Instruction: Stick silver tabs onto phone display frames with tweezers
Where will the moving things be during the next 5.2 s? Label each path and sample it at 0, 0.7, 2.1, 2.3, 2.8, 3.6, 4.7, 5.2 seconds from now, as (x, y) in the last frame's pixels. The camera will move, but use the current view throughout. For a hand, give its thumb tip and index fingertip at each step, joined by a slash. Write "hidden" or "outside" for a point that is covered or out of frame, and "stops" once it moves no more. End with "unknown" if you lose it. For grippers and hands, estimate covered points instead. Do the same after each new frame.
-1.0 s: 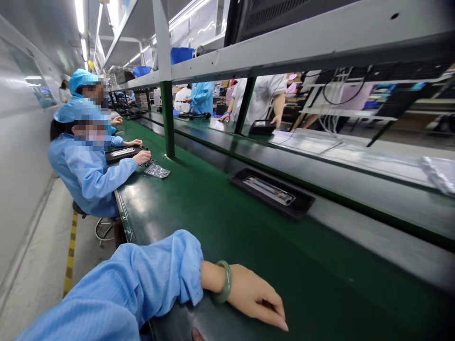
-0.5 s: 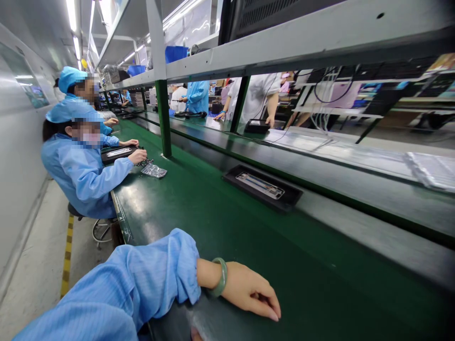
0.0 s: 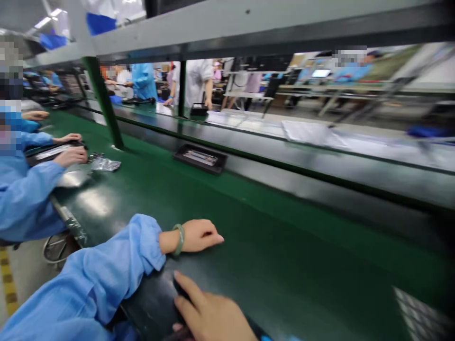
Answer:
black tweezers: hidden outside outside hidden hidden hidden (349, 325) (345, 326)
black tray with phone display frame: hidden outside outside outside outside (317, 256) outside outside
small silver tab: hidden hidden outside outside outside outside (281, 290) (277, 294)
left hand: (223, 240)/(215, 243) (285, 303)/(292, 293) outside outside (445, 287)/(435, 268) (267, 279)/(268, 273) (272, 333)/(271, 308) (271, 323)/(273, 306)
right hand: (183, 326)/(178, 309) outside outside unknown

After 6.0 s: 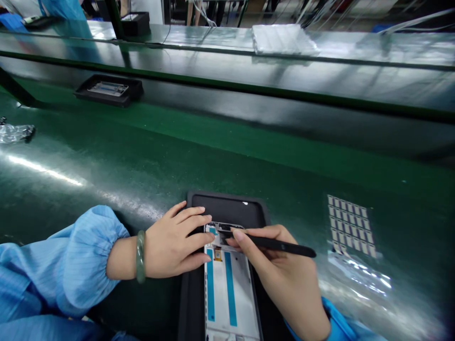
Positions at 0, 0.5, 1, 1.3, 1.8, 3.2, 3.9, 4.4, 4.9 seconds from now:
black tweezers: (271, 242) (270, 245) (270, 258) (298, 228) (266, 227) (273, 233) (269, 234) (264, 236) (259, 240)
left hand: (209, 257)/(214, 239) (210, 252)/(217, 237) (210, 250)/(219, 234) (209, 251)/(223, 234) (211, 252)/(223, 230) stops
right hand: (237, 232)/(245, 235) (235, 234)/(242, 236) (236, 242)/(245, 241) (255, 215)/(266, 216) (235, 220)/(243, 222) (236, 225)/(246, 226) (233, 225)/(241, 225) (231, 225)/(237, 226) (228, 225)/(232, 227)

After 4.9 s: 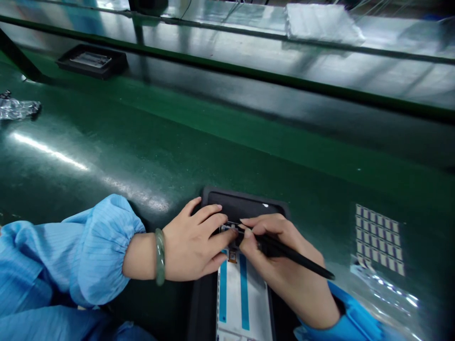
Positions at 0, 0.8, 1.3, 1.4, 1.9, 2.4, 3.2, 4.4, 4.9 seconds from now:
black tweezers: (283, 249) (289, 244) (287, 242) (285, 244) (284, 244) (286, 232) (283, 233) (333, 237) outside
black tray with phone display frame: (240, 280) (240, 280) (240, 280) (240, 280) (240, 280) (240, 280) (240, 280) (240, 280) (231, 279)
left hand: (229, 255)/(237, 231) (229, 254)/(237, 231) (228, 254)/(237, 231) (228, 254)/(237, 231) (227, 253)/(236, 231) (226, 255)/(237, 231) (227, 258)/(238, 232) (220, 262)/(232, 238) (324, 340)/(277, 293)
right hand: (246, 228)/(252, 232) (247, 228)/(258, 230) (245, 227)/(255, 229) (245, 227)/(254, 231) (243, 227)/(252, 229) (249, 222)/(259, 220) (248, 221)/(255, 222) (285, 218)/(300, 220) unknown

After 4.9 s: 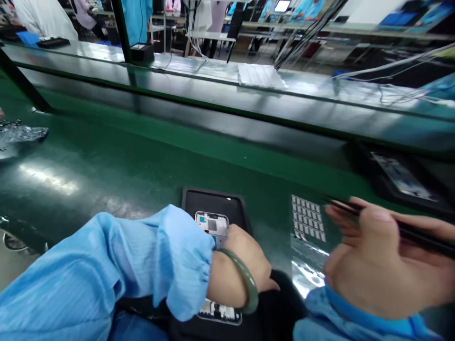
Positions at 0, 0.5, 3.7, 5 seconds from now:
black tweezers: (328, 231) (413, 271) (308, 223) (260, 229)
black tray with phone display frame: (215, 260) (196, 153) (175, 119) (175, 119)
black tray with phone display frame: (402, 177) (402, 177) (232, 247) (227, 268)
small silver tab: hidden hidden (258, 232) (219, 223)
left hand: (279, 284)/(248, 262) (219, 182)/(214, 174) (220, 224)/(222, 187) (212, 244)/(215, 236)

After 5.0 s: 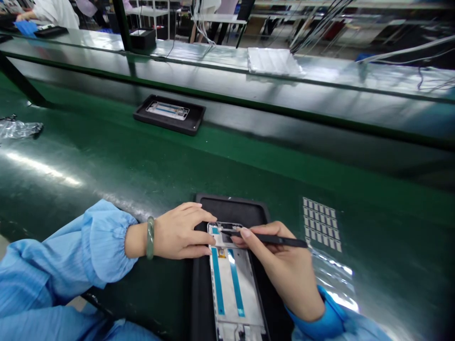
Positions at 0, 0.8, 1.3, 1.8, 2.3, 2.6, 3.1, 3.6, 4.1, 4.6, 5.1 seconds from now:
black tweezers: (266, 238) (265, 239) (260, 257) (257, 213) (253, 215) (253, 216) (251, 218) (254, 228) (251, 227) (248, 231) (255, 226)
left hand: (211, 252)/(215, 242) (211, 250)/(214, 242) (211, 250)/(215, 241) (211, 252)/(217, 229) (210, 250)/(216, 228) (209, 249)/(217, 228) (209, 248)/(217, 228) (209, 245)/(215, 223) stops
right hand: (242, 229)/(251, 234) (240, 230)/(248, 233) (236, 250)/(239, 248) (234, 209)/(243, 206) (230, 212)/(238, 210) (230, 213)/(238, 213) (230, 216)/(235, 216) (232, 222)/(237, 222) (229, 223)/(235, 223) (225, 224)/(230, 226) (232, 222)/(239, 220)

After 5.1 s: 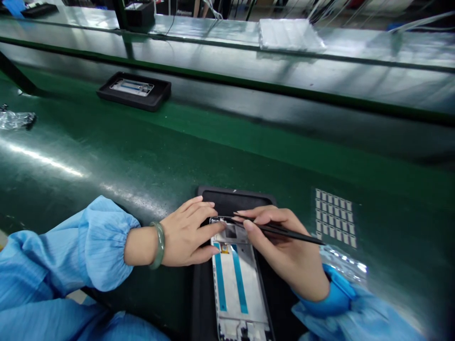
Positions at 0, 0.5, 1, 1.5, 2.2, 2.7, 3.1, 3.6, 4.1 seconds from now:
black tweezers: (274, 230) (270, 229) (264, 222) (258, 227) (268, 226) (274, 225) stops
right hand: (245, 224)/(254, 224) (242, 223)/(251, 224) (239, 218)/(245, 218) (237, 220)/(241, 222) (240, 221)/(249, 221) (245, 219)/(255, 220) (247, 218)/(256, 220) (243, 219)/(252, 221) (252, 219)/(259, 223)

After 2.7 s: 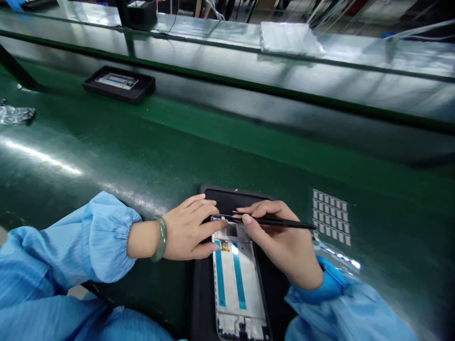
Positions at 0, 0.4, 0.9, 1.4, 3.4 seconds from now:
black tweezers: (272, 221) (273, 221) (269, 219) (271, 220) (424, 269)
left hand: (218, 246)/(226, 223) (218, 245)/(227, 223) (218, 246)/(226, 224) (218, 246)/(226, 225) (225, 236)/(228, 230)
right hand: (244, 215)/(254, 216) (246, 214)/(255, 216) (243, 215)/(251, 216) (251, 214)/(257, 218) (376, 243)/(352, 233)

